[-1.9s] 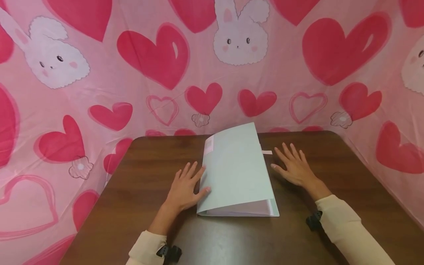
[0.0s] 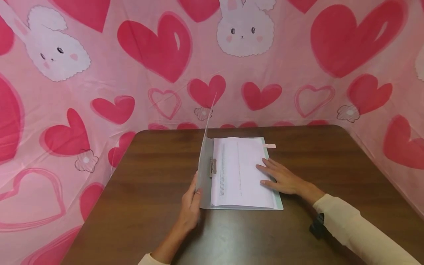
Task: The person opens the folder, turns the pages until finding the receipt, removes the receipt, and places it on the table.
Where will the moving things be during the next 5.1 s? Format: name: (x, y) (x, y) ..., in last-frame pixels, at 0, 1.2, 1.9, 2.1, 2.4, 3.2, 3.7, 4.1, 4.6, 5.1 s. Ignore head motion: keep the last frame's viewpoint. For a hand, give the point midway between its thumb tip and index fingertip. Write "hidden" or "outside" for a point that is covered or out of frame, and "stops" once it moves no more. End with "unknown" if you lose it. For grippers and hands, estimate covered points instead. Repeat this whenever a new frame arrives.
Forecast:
pale green folder: (222, 169) (210, 167) (209, 167) stops
left hand: (198, 181) (176, 174) (158, 168) (155, 164) (151, 160) (154, 172) (164, 179) (175, 177) (199, 175) (219, 181)

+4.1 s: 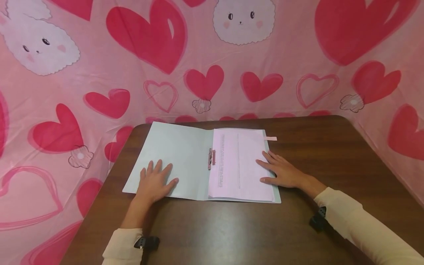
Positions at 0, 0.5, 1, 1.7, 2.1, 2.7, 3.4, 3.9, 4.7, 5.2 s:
left hand: (173, 173) (198, 171) (218, 176) (221, 179) (221, 179) unknown

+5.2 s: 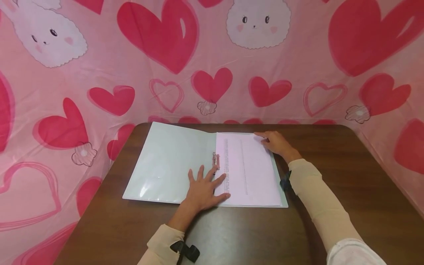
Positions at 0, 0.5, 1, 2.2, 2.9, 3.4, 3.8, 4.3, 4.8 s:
white title page: (246, 168) (246, 168) (246, 167) (246, 167) (247, 166) (247, 166) (247, 166) (248, 164) (248, 160)
right hand: (259, 137) (260, 137) (264, 137) (265, 146) (267, 150) (268, 153) (269, 155) (268, 152) (265, 144)

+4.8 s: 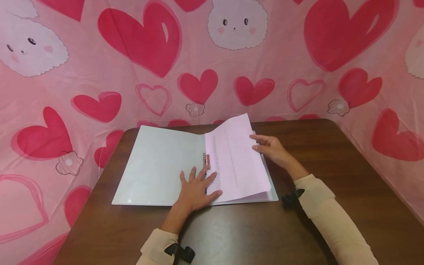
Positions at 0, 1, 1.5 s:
white title page: (237, 158) (225, 151) hidden
left hand: (219, 182) (221, 168) unknown
right hand: (252, 142) (231, 134) unknown

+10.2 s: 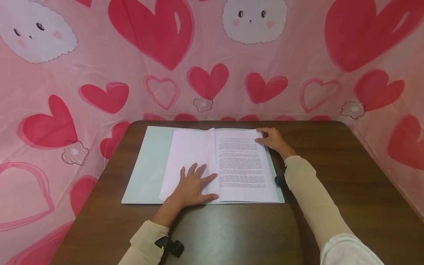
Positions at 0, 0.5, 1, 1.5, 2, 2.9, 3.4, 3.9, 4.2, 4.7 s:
right hand: (257, 134) (259, 136) (260, 139) (261, 142) (262, 144) (265, 150) (266, 154) stops

